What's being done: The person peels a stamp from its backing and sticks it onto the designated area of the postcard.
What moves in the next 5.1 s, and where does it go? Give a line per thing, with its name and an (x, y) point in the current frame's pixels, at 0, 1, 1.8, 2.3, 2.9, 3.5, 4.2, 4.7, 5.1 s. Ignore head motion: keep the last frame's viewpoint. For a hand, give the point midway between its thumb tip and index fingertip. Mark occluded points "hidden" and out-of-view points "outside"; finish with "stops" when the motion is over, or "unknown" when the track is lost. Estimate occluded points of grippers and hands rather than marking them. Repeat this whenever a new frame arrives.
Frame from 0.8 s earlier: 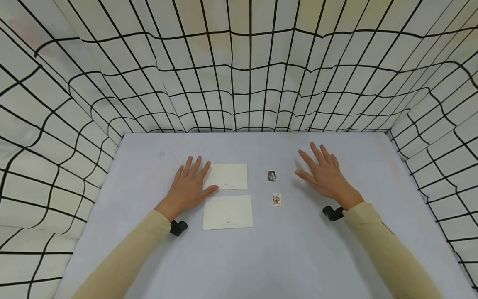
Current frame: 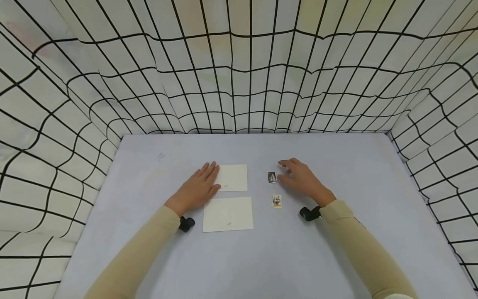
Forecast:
black-and-white stamp: (272, 177) (271, 177) (270, 180) (268, 180) (266, 180) (263, 179) (261, 186) (262, 191) (262, 193)
right hand: (269, 170) (262, 176) (263, 176) (260, 177) (259, 176) (255, 177) (254, 182) (254, 187) (254, 189)

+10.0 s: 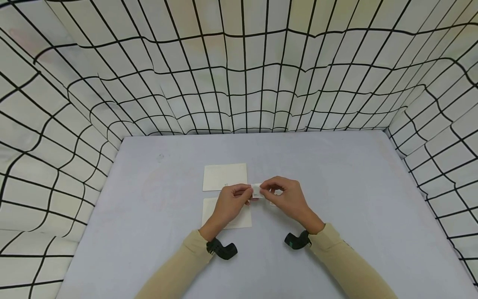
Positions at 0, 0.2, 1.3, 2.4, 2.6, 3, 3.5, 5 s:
small white backing paper: (258, 191) (259, 191) (272, 181) (271, 182) (271, 183) (272, 183) hidden hidden
right hand: (252, 190) (252, 189) (260, 176) (264, 179) (265, 179) (266, 177) (262, 180) (248, 198)

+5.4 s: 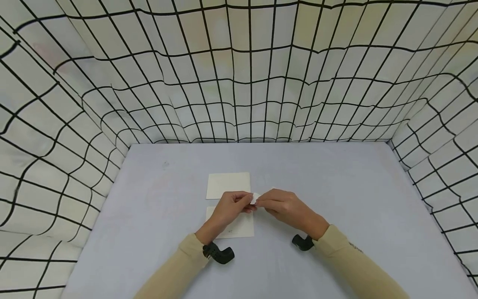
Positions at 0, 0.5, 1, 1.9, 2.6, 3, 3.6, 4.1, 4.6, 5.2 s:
black-and-white stamp: (255, 199) (256, 195) (257, 191) (254, 181) (244, 176) stops
left hand: (246, 196) (243, 197) (230, 189) (215, 185) stops
right hand: (251, 205) (251, 195) (250, 189) (246, 176) (237, 171) stops

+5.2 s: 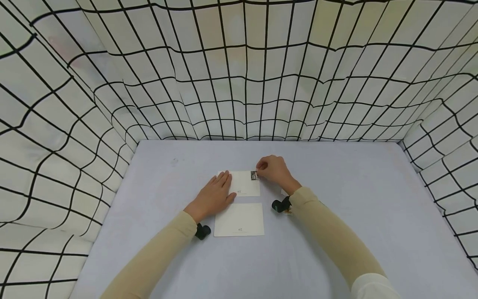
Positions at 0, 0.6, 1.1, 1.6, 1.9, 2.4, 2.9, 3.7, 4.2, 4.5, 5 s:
right hand: (249, 170) (245, 179) (242, 187) (244, 188) (245, 187) (259, 183) (273, 186) (281, 202) (279, 206) stops

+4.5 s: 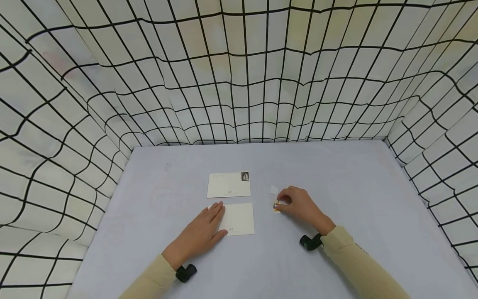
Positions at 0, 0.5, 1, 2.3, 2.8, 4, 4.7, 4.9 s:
colorful cream stamp: (277, 207) (276, 207) (276, 207) (275, 208) (275, 207) (275, 208) (271, 212) (270, 214)

